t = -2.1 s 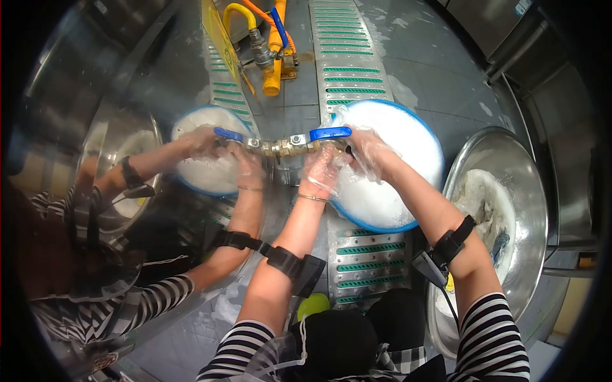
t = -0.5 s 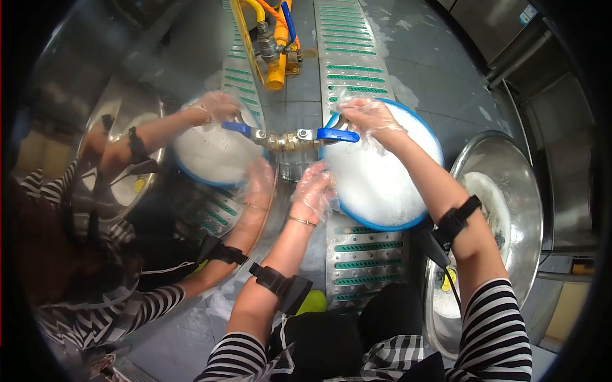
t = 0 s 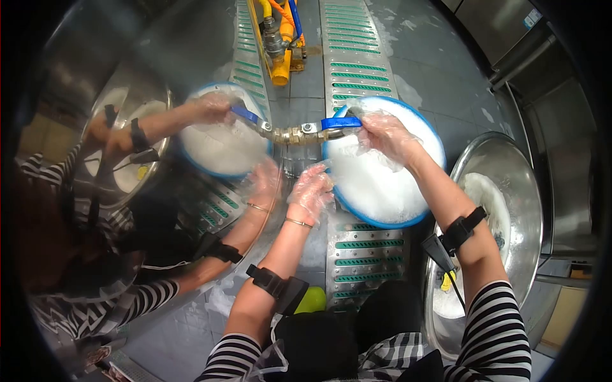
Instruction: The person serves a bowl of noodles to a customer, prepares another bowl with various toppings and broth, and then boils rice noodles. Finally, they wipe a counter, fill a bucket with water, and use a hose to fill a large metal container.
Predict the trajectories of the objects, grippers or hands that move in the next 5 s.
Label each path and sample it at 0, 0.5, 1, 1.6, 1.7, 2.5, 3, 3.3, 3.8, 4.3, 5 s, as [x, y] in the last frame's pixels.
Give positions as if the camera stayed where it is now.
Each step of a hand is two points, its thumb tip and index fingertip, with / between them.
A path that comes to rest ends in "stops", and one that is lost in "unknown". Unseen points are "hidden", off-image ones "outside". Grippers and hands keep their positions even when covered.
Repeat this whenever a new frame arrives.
blue valve handle: [340, 122] [340, 122] [340, 122] [340, 122] [340, 122] [333, 133] [310, 160] [310, 160] hidden hidden hidden
left hand: [323, 177]/[321, 166] [322, 184]/[322, 174] [319, 186]/[318, 177] [321, 187]/[320, 177] [321, 187]/[321, 177] [318, 194]/[317, 185] [265, 330]/[264, 321] outside unknown
right hand: [366, 111]/[362, 129] [347, 130]/[347, 143] [347, 124]/[347, 138] [341, 138]/[343, 129] [341, 135]/[339, 133] [343, 147]/[342, 134] [391, 275]/[396, 227] outside unknown

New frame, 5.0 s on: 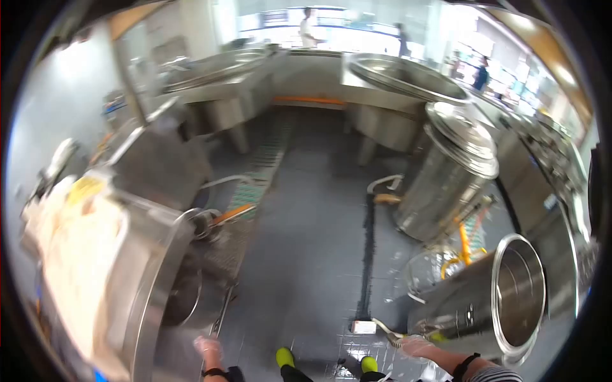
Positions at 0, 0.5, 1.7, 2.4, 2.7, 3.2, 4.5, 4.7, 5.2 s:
perforated steel strainer basket: [184, 298] [201, 294] [467, 255] [541, 283] [521, 295] [507, 299] stops
orange hose with metal nozzle: [475, 223] [475, 223] [475, 223] [475, 223] [475, 223] [475, 223] [516, 240] [533, 243] [532, 249]
left hand: [216, 338]/[204, 334] [207, 289]/[203, 290] [512, 250]/[497, 240] [556, 286]/[554, 267] [526, 300]/[526, 286] [482, 221]/[479, 221] [510, 229]/[507, 229] [528, 232]/[523, 233] [527, 229]/[524, 232]
right hand: [399, 352]/[395, 348] outside/[360, 379] [484, 369]/[514, 332] [536, 318]/[550, 323] [512, 344]/[523, 348] [505, 325]/[514, 324] [506, 291]/[506, 296] stops

